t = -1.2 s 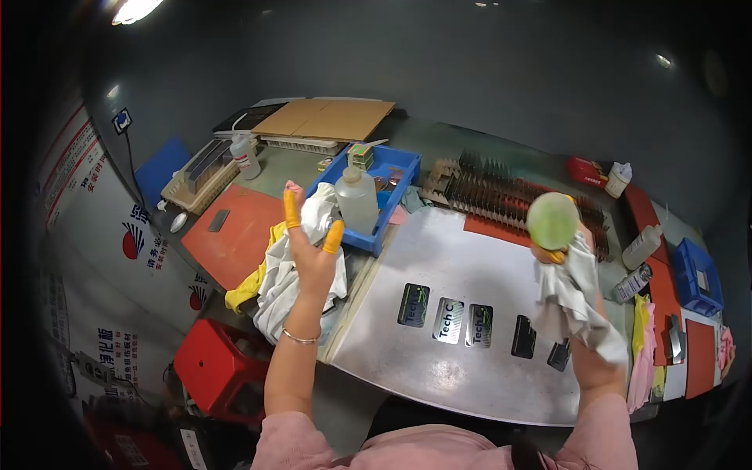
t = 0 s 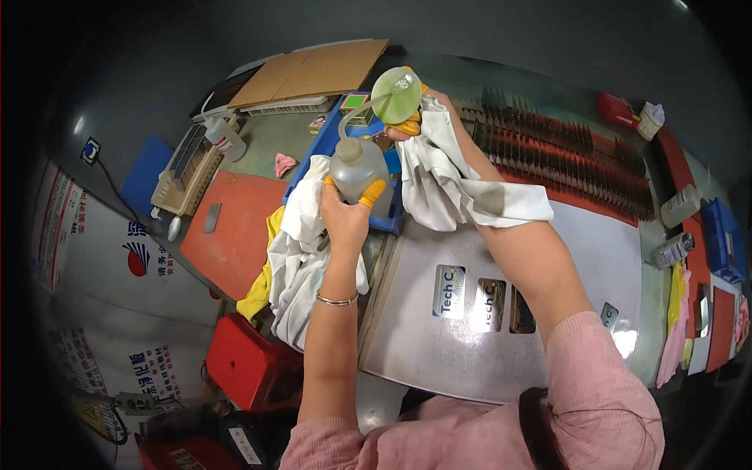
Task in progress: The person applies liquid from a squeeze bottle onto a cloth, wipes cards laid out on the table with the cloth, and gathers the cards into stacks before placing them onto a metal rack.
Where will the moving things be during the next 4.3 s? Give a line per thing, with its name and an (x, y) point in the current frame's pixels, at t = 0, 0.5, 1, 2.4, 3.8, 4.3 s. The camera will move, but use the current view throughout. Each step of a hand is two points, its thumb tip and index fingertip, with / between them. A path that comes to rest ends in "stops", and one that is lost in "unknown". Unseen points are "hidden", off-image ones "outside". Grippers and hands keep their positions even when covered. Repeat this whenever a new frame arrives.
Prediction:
white wiping cloth with green pad: (432, 164) (642, 367) (660, 391) (616, 377) (601, 393) (605, 373)
left hand: (377, 185)/(351, 174) (565, 253)/(570, 214) (673, 327)/(679, 327) (586, 380)/(595, 353) (556, 381)/(564, 350) (551, 380)/(547, 360)
right hand: (411, 88)/(394, 97) (664, 295)/(652, 299) (668, 352)/(669, 357) (619, 325)/(623, 320) (594, 350)/(603, 350) (596, 317)/(603, 314)

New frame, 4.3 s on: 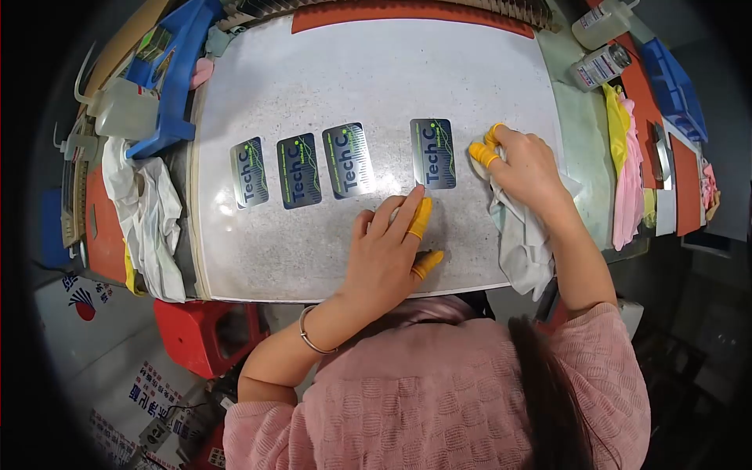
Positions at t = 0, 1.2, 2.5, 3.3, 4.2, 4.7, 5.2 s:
white wiping cloth with green pad: (522, 237) (490, 257) (360, 207) (304, 179) (360, 301) (410, 289) (428, 293)
left hand: (429, 257)/(412, 229) (399, 261)/(388, 211) (309, 260)/(287, 226) (260, 257)/(238, 225) (222, 249)/(202, 228) (239, 245)/(203, 210) (257, 214)/(235, 146)
right hand: (480, 151)/(496, 148) (421, 186)/(443, 179) (278, 141)/(296, 133) (235, 146)/(247, 136) (283, 270)/(301, 250) (387, 252)/(404, 240) (408, 244)/(420, 233)

